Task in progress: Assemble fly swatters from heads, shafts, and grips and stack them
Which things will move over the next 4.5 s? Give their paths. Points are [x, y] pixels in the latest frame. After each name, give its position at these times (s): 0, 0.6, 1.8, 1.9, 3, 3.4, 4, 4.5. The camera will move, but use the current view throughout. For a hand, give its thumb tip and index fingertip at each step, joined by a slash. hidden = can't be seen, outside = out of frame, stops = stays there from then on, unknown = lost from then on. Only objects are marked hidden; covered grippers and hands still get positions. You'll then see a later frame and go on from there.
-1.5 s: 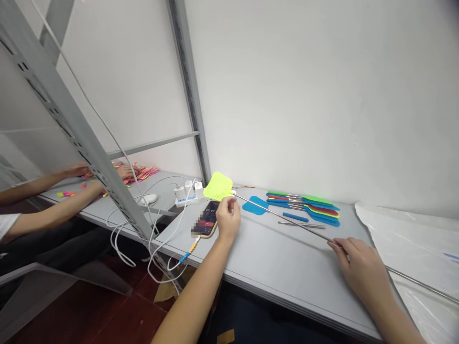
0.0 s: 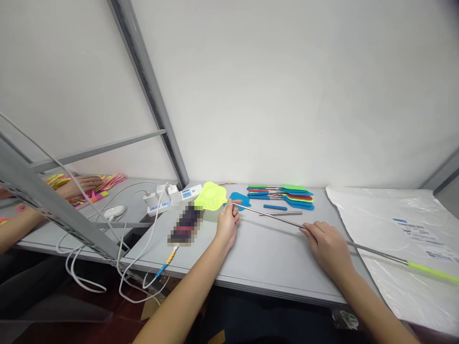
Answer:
neon yellow telescopic fly swatter: [294, 225] [293, 225] [295, 228] [295, 227] [275, 220] [269, 222] stops
left hand: [234, 200]/[242, 203] [228, 200]/[234, 208] [252, 207]/[258, 212] [252, 208]/[258, 212] [229, 209]/[236, 210] [225, 208]/[232, 207] [229, 208]/[235, 210] [239, 210]/[246, 214]
right hand: [303, 230]/[304, 228] [303, 231]/[304, 229] [299, 232]/[300, 230] [299, 232]/[300, 230] [290, 226]/[294, 227] [286, 230]/[287, 230] [287, 228]/[289, 229] [283, 230]/[284, 228]

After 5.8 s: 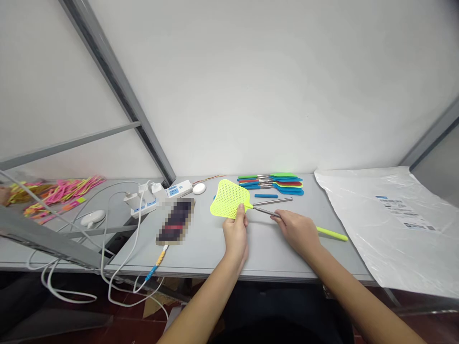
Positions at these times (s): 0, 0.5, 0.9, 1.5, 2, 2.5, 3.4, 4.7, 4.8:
neon yellow telescopic fly swatter: [267, 213] [264, 216] [236, 209] [236, 206] [243, 205] [250, 205] [243, 201] [254, 181] [263, 177]
left hand: [243, 207]/[245, 217] [252, 209]/[257, 208] [219, 202]/[227, 204] [236, 203]/[242, 205] [228, 201]/[237, 204] [233, 199]/[236, 202] [250, 204]/[255, 202] [258, 195]/[269, 196] [261, 190]/[268, 191]
right hand: [275, 217]/[276, 214] [273, 218]/[274, 218] [274, 217]/[281, 221] [267, 224]/[276, 228] [270, 221]/[280, 228] [273, 221]/[282, 227] [271, 223]/[267, 223] [267, 221]/[262, 220] [277, 214]/[274, 209]

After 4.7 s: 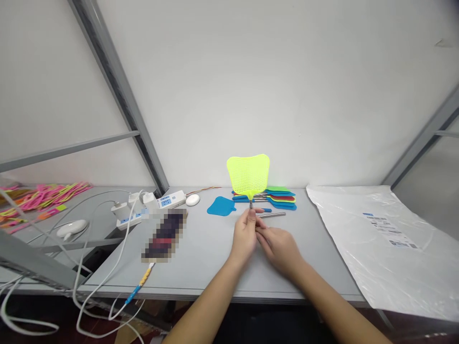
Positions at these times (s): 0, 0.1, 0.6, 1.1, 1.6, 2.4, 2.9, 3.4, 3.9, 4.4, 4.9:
neon yellow telescopic fly swatter: [250, 195] [259, 192] [263, 191] [262, 184] [257, 180] [265, 182] [265, 184] [265, 186] [264, 184] [261, 188] [261, 188]
short metal telescopic shaft: [270, 215] [270, 215] [270, 215] [270, 215] [270, 215] [270, 215] [270, 215] [270, 215] [270, 215] [270, 215] [256, 217]
left hand: [254, 210]/[264, 211] [257, 205]/[263, 206] [249, 192]/[254, 192] [250, 181]/[255, 185] [246, 180]/[251, 183] [253, 180]/[260, 184] [255, 182]/[260, 185] [258, 185]/[258, 189] [254, 183]/[255, 186] [244, 206]/[247, 204] [248, 222]/[247, 221]
right hand: [261, 236]/[257, 235] [272, 229]/[268, 224] [290, 202]/[288, 193] [290, 186]/[286, 189] [289, 192]/[293, 197] [293, 181]/[289, 185] [293, 184]/[286, 184] [284, 189]/[283, 185] [283, 192]/[282, 186] [265, 221]/[262, 210] [261, 219]/[258, 212]

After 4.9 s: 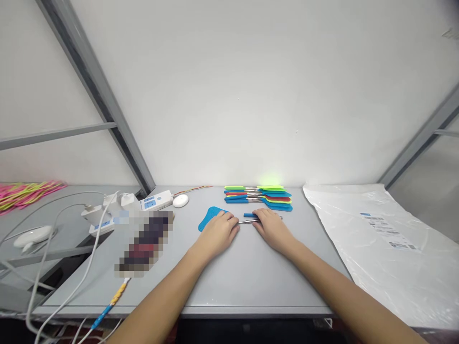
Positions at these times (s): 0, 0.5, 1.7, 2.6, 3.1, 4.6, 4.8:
short metal telescopic shaft: [250, 222] [247, 223] [239, 218] [239, 218] [239, 218] [242, 222] [243, 222]
blue handle grip: [252, 216] [257, 222] [271, 217] [271, 217] [268, 214] [273, 220] [270, 222]
left hand: [240, 228]/[240, 227] [246, 225]/[242, 225] [243, 261]/[240, 235] [249, 247]/[249, 228] [250, 218]/[249, 216] [258, 220]/[252, 223] [259, 223]/[253, 225]
right hand: [255, 224]/[252, 216] [253, 224]/[253, 222] [257, 255]/[262, 231] unknown

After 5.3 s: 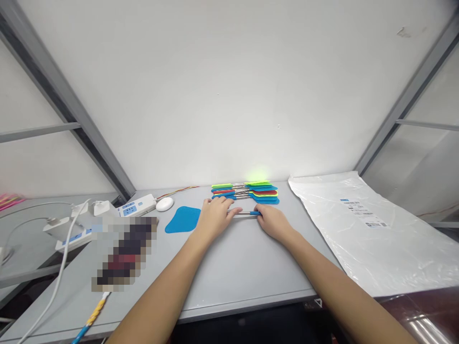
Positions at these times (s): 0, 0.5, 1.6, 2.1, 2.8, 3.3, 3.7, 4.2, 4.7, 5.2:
short metal telescopic shaft: [234, 214] [237, 212] [241, 218] [239, 216] [232, 201] [231, 204] [226, 204] [224, 199] stops
blue handle grip: [260, 213] [263, 211] [261, 217] [258, 215] [249, 200] [249, 202] [243, 207] [242, 205] [242, 209] [239, 212]
left hand: [241, 209]/[235, 205] [233, 211]/[229, 216] [244, 217]/[238, 223] [242, 216]/[237, 221] [225, 204]/[224, 207] [226, 206]/[224, 213] [221, 201]/[220, 210] [220, 199]/[221, 208] [219, 199]/[217, 206] [218, 190]/[223, 191]
right hand: [261, 216]/[256, 214] [265, 213]/[259, 212] [265, 216]/[261, 216] [261, 215]/[257, 215] [263, 198]/[261, 198] [264, 200]/[262, 202] [257, 208]/[260, 212] [256, 208]/[258, 217] [254, 214]/[255, 220] [241, 218]/[247, 227]

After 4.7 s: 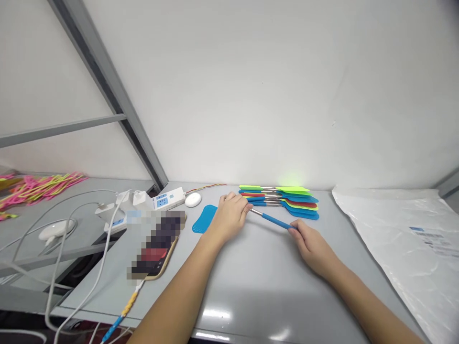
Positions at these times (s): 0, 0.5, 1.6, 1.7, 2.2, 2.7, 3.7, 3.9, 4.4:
short metal telescopic shaft: [257, 212] [262, 214] [259, 211] [258, 210] [277, 233] [274, 242] [259, 235] [261, 237] [267, 233]
blue handle grip: [277, 222] [274, 227] [269, 221] [270, 220] [296, 216] [289, 222] [276, 230] [277, 232] [286, 227]
left hand: [251, 206]/[247, 212] [252, 197]/[257, 197] [247, 194]/[253, 204] [245, 193]/[251, 201] [275, 221]/[281, 233] [282, 227]/[282, 244] [268, 232]/[262, 248] [269, 234]/[266, 252] [266, 236]/[258, 247]
right hand: [291, 230]/[290, 236] [276, 233]/[282, 245] [273, 224]/[267, 226] [277, 223]/[269, 215] [303, 208]/[295, 210] [292, 211]/[300, 210] [290, 222]/[296, 234] [289, 225]/[297, 237] [298, 219]/[301, 231]

